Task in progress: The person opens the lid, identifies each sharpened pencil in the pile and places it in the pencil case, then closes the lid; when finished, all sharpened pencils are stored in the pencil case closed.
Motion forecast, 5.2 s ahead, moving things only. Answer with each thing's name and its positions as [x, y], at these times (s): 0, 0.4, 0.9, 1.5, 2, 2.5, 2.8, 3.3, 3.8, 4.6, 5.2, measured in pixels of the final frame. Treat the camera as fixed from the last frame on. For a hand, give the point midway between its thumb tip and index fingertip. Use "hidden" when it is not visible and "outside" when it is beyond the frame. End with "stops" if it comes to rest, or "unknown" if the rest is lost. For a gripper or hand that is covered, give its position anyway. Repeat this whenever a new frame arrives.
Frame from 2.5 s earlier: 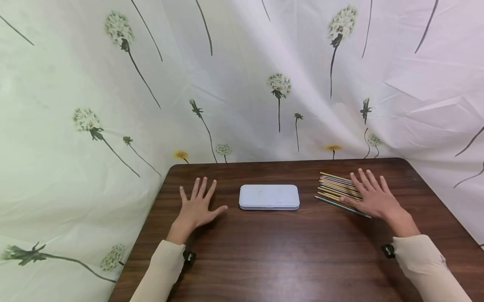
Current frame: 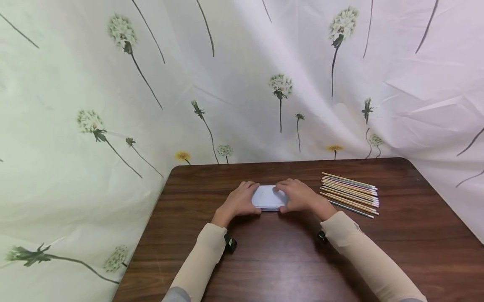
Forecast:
left hand: [251, 197] [251, 197] [251, 196] [242, 195] stops
right hand: [266, 200] [267, 200] [266, 198] [266, 193] [281, 165] [285, 169] [284, 171] [289, 163] [304, 164] [346, 195] [351, 210]

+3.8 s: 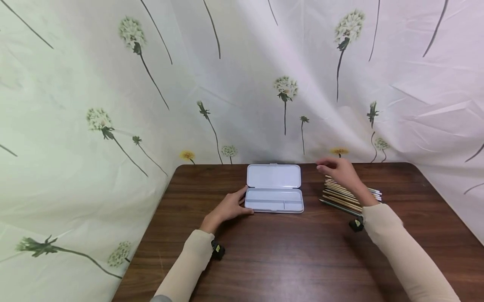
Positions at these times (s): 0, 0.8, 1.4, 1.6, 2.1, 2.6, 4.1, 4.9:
teal pencil: [347, 211] [347, 211] [347, 211] [347, 210] [348, 211] [347, 212] [294, 188] [277, 193]
right hand: [307, 166] [349, 198] [354, 214] [354, 215] [356, 218] [356, 218] [305, 188] [282, 191]

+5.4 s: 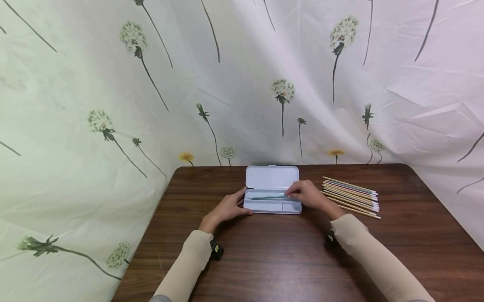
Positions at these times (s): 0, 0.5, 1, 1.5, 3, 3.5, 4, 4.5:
right hand: [277, 195] [277, 199] [279, 194] [297, 184] [349, 205] [351, 207] stops

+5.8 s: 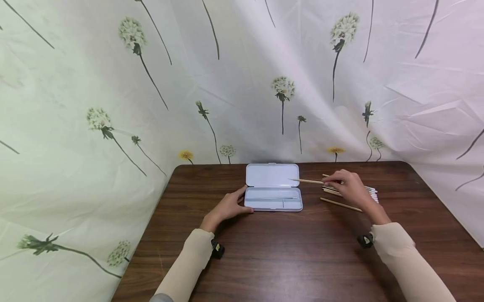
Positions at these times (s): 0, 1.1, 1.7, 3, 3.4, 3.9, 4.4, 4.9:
yellow pencil: [315, 182] [280, 183] [276, 195] [273, 198] stops
right hand: [315, 182] [280, 182] [274, 191] [277, 196] [280, 191] [291, 187] [316, 185] [338, 188]

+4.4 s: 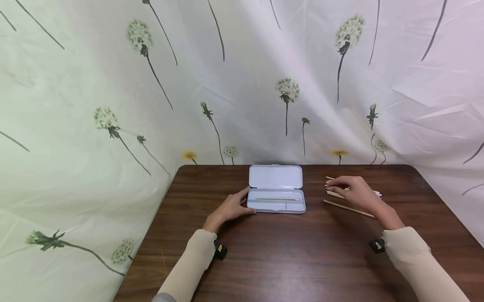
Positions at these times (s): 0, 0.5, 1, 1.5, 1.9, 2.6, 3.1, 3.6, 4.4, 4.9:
yellow pencil: hidden hidden [352, 198] [352, 198] [352, 199] [351, 200] [344, 191] [325, 183] [289, 180] [280, 188]
right hand: [320, 187] [342, 190] [353, 196] [358, 201] [358, 204] [357, 202] [350, 194] [329, 186] [295, 181] [284, 187]

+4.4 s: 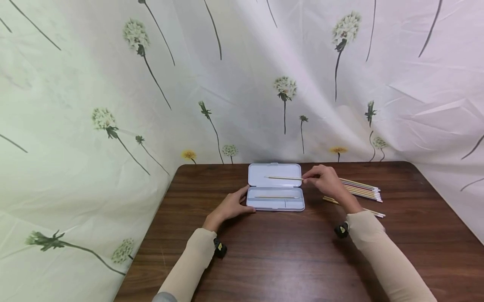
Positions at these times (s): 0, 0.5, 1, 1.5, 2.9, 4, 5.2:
yellow pencil: [288, 178] [279, 186] [276, 193] stops
right hand: [294, 179] [283, 185] [278, 191] [278, 194] [283, 190] [325, 181] [362, 196]

